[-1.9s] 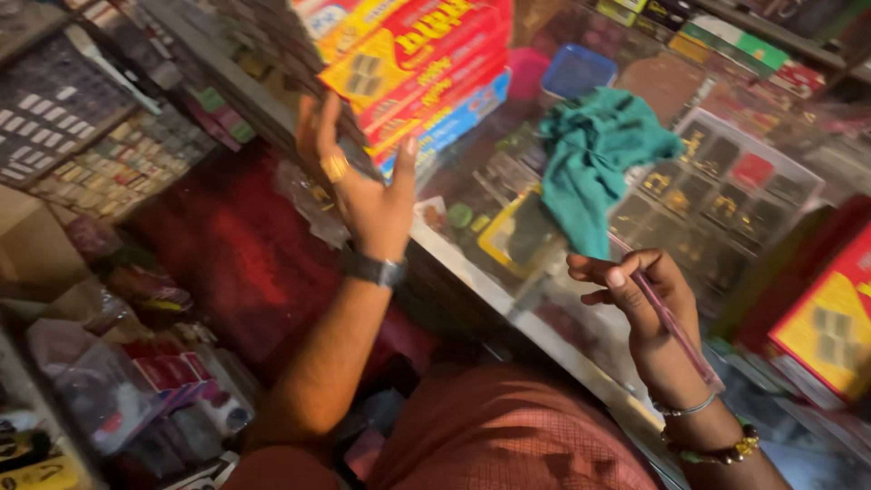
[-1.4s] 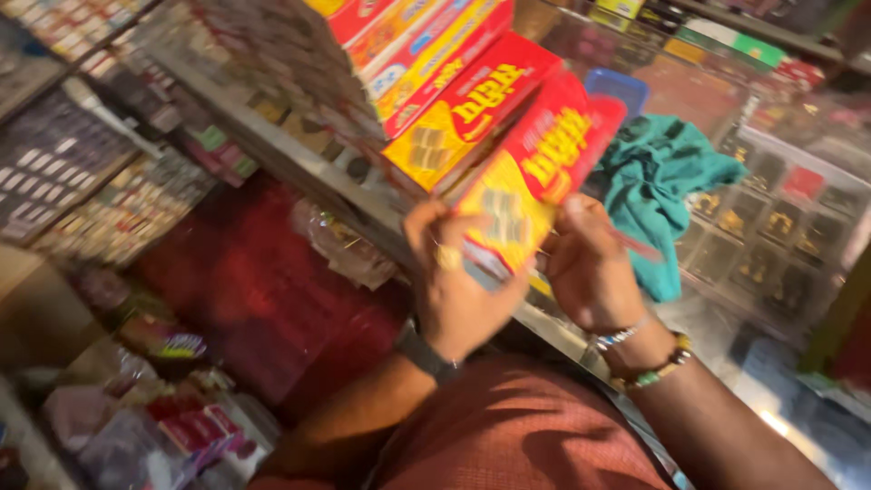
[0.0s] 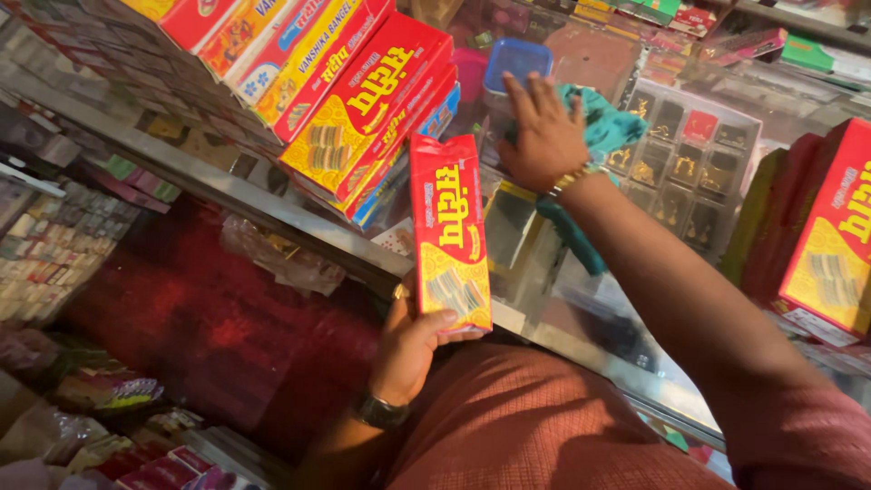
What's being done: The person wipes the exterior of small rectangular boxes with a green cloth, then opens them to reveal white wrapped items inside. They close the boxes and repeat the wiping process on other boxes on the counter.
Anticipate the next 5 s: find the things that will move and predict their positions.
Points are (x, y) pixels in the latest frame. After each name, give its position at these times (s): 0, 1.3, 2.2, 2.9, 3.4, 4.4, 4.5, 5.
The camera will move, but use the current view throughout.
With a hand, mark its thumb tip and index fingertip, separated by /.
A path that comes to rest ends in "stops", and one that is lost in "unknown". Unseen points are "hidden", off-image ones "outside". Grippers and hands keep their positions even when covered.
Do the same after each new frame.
green cloth: (596, 143) (550, 228) (556, 256) (635, 243) (606, 252) (601, 199) (608, 216) (570, 300)
red and yellow bangle box: (450, 234) (557, 263) (538, 230) (588, 270) (626, 165) (569, 230) (577, 211) (537, 207)
left hand: (450, 314)/(444, 263) (537, 321)/(538, 263) (532, 260)/(517, 212) (545, 240)/(563, 229) (608, 242)/(602, 174) (560, 266)/(564, 247) (567, 274)/(570, 242) (520, 207)/(562, 208)
right hand: (498, 144)/(511, 75) (562, 242)/(571, 182) (557, 261)/(579, 210) (581, 242)/(592, 198) (604, 258)/(602, 208) (592, 177)/(629, 102) (598, 159)/(621, 107) (581, 317)/(570, 285)

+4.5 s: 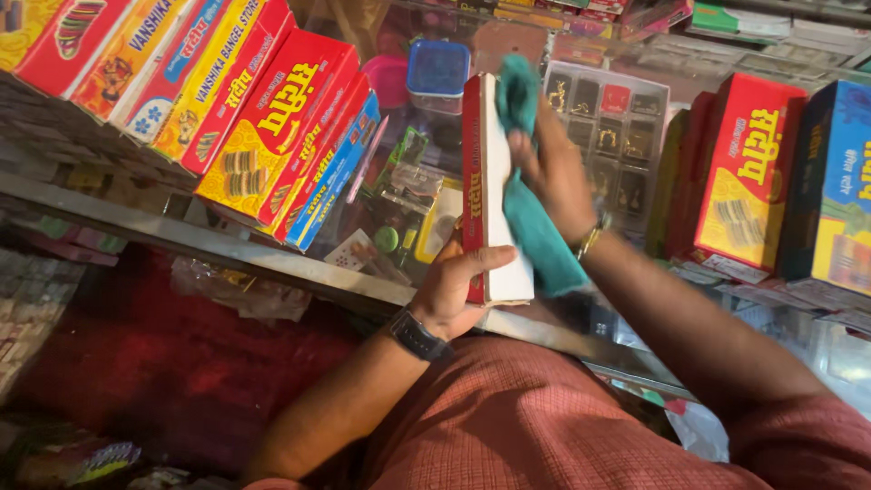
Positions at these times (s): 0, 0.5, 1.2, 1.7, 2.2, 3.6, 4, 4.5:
green cloth: (528, 191) (498, 275) (567, 135) (571, 199) (538, 259) (533, 193) (518, 184) (500, 221)
red and yellow bangle box: (493, 191) (460, 192) (527, 231) (512, 226) (482, 176) (501, 233) (495, 228) (478, 221)
left hand: (501, 251)/(501, 221) (447, 195)/(490, 190) (521, 310)/(530, 253) (524, 278)/(522, 236) (467, 200)/(446, 164) (482, 249)/(512, 222) (481, 241)/(503, 219) (477, 254)/(490, 222)
right hand: (512, 139)/(528, 87) (516, 290)/(499, 261) (583, 110)/(585, 55) (568, 142)/(564, 118) (537, 232)/(554, 214) (523, 109)/(515, 68) (499, 131)/(516, 65) (478, 127)/(476, 61)

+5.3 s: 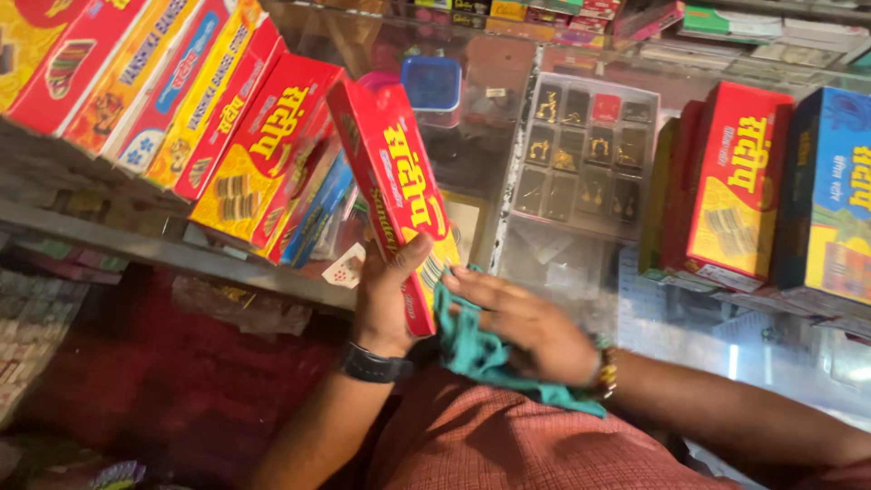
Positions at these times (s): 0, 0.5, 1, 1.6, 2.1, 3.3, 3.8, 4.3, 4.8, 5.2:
green cloth: (487, 357) (494, 130) (486, 117) stops
red and yellow bangle box: (395, 201) (436, 225) (482, 218) (481, 211) (471, 209) (459, 222) (453, 227) (455, 222) (463, 209) (465, 213)
left hand: (415, 240)/(419, 196) (430, 246)/(443, 215) (506, 263)/(447, 186) (471, 233)/(457, 192) (433, 223)/(461, 214) (476, 242)/(457, 228) (455, 222)/(447, 219) (391, 200)/(410, 182) (461, 266)/(451, 202) (485, 276)/(442, 191)
right hand: (481, 346)/(459, 317) (493, 149)/(548, 70) (521, 211)/(471, 207) (518, 202)/(480, 201) (518, 221)/(480, 191) (473, 250)/(468, 205) (486, 256)/(453, 208) (495, 248)/(492, 173) (489, 247)/(516, 159) (487, 245)/(497, 167)

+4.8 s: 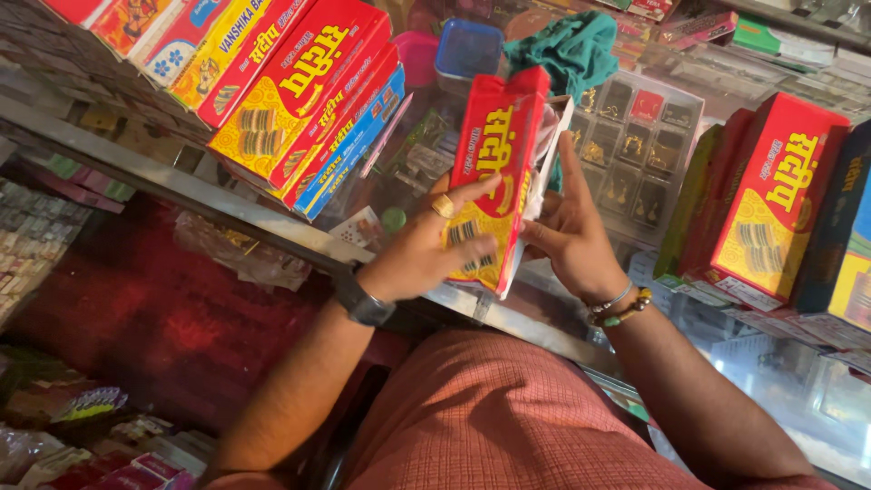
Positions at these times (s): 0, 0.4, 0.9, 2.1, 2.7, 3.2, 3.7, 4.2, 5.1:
pink pen: (386, 135) (386, 135) (386, 135) (395, 150) (549, 322) (591, 311) (594, 301) (599, 298) (613, 297)
red and yellow bangle box: (501, 184) (503, 188) (499, 188) (409, 246) (440, 234) (437, 234) (439, 231) stops
left hand: (492, 241)/(491, 174) (516, 255)/(486, 160) (521, 251)/(488, 167) (423, 274)/(391, 267) (450, 265)/(444, 254) (467, 260)/(452, 251) (467, 254)/(450, 253) (465, 253)/(456, 252) (464, 258)/(460, 253)
right hand: (520, 228)/(561, 141) (518, 225)/(541, 145) (524, 222)/(532, 157) (424, 144)/(421, 136) (543, 281)/(558, 252) (509, 257)/(531, 246) (497, 259)/(521, 246) (500, 258)/(525, 244) (508, 256)/(535, 243)

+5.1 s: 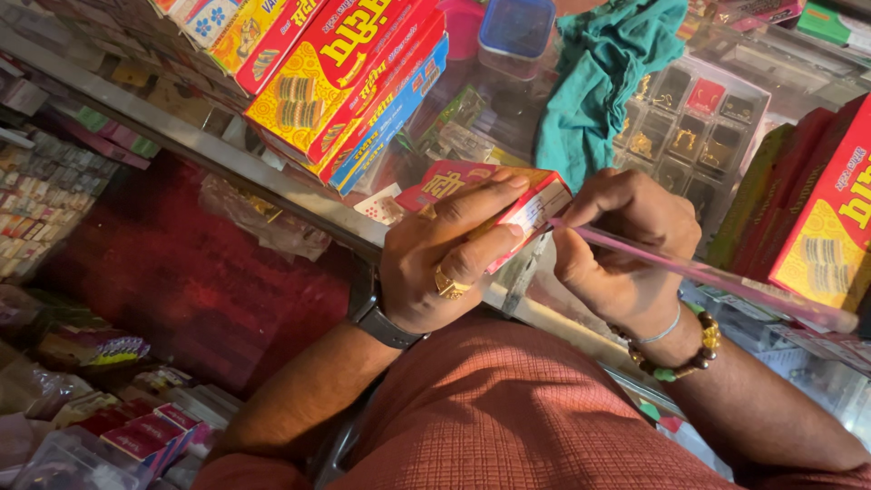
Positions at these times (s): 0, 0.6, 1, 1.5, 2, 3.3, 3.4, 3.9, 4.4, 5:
green cloth: (606, 75) (606, 75) (606, 75) (606, 75) (606, 75) (624, 63) (610, 81) (619, 133) (610, 206) (536, 220)
pink pen: (701, 274) (707, 268) (678, 292) (724, 261) (853, 332) (693, 255) (699, 251) hidden hidden hidden
red and yellow bangle box: (493, 201) (488, 202) (489, 202) (509, 190) (776, 161) outside stops
red and yellow bangle box: (338, 61) (338, 61) (338, 61) (338, 61) (338, 61) (338, 61) (338, 61) (338, 61) (338, 61) (463, 223)
left hand: (510, 232)/(514, 224) (507, 226)/(509, 225) (510, 236)/(513, 228) (535, 254)/(524, 257) (696, 198)/(676, 92) (600, 135)/(616, 51) (615, 116)/(638, 26) (580, 140)/(577, 117) (344, 169)/(248, 124) (473, 271)/(442, 228)
right hand: (558, 233)/(586, 222) (567, 220)/(593, 219) (550, 238)/(572, 229) (650, 183)/(604, 175) (736, 246)/(759, 219) (659, 272)/(639, 283) (660, 268)/(641, 284) (687, 262)/(673, 251) (625, 179)/(579, 165) (519, 232)/(527, 199)

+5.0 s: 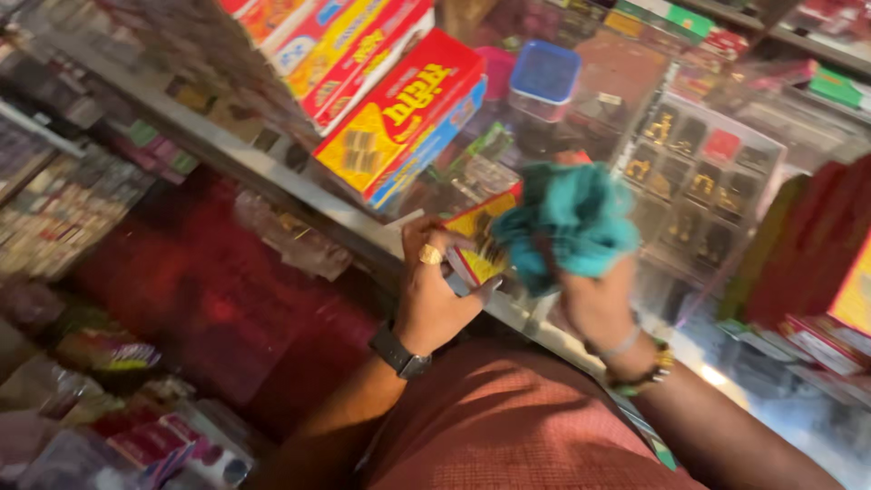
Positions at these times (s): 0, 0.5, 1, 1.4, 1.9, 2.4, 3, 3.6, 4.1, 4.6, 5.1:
green cloth: (569, 225) (579, 210) (520, 261) (522, 260) (548, 294) (621, 226) (599, 260) (543, 250) (527, 285) (591, 184) (564, 259)
red and yellow bangle box: (493, 234) (534, 249) (577, 230) (581, 234) (566, 253) (568, 236) (563, 200) (507, 182) (498, 191) (539, 223) (505, 172)
left hand: (499, 279)/(473, 237) (504, 289)/(491, 248) (506, 298)/(512, 222) (507, 291)/(503, 200) (515, 300)/(533, 262) (559, 301)/(555, 229) (531, 241)/(538, 214) (509, 243)/(526, 219) (478, 225)/(528, 208) (550, 268)/(550, 240) (511, 212)/(529, 195)
right hand: (546, 242)/(556, 212) (588, 198)/(589, 154) (539, 244)/(550, 215) (534, 288)/(539, 218) (561, 303)/(551, 244) (627, 189)/(630, 167) (625, 212)/(602, 198) (514, 244)/(543, 180) (508, 289)/(536, 215) (586, 185)/(584, 163) (544, 289)/(539, 247)

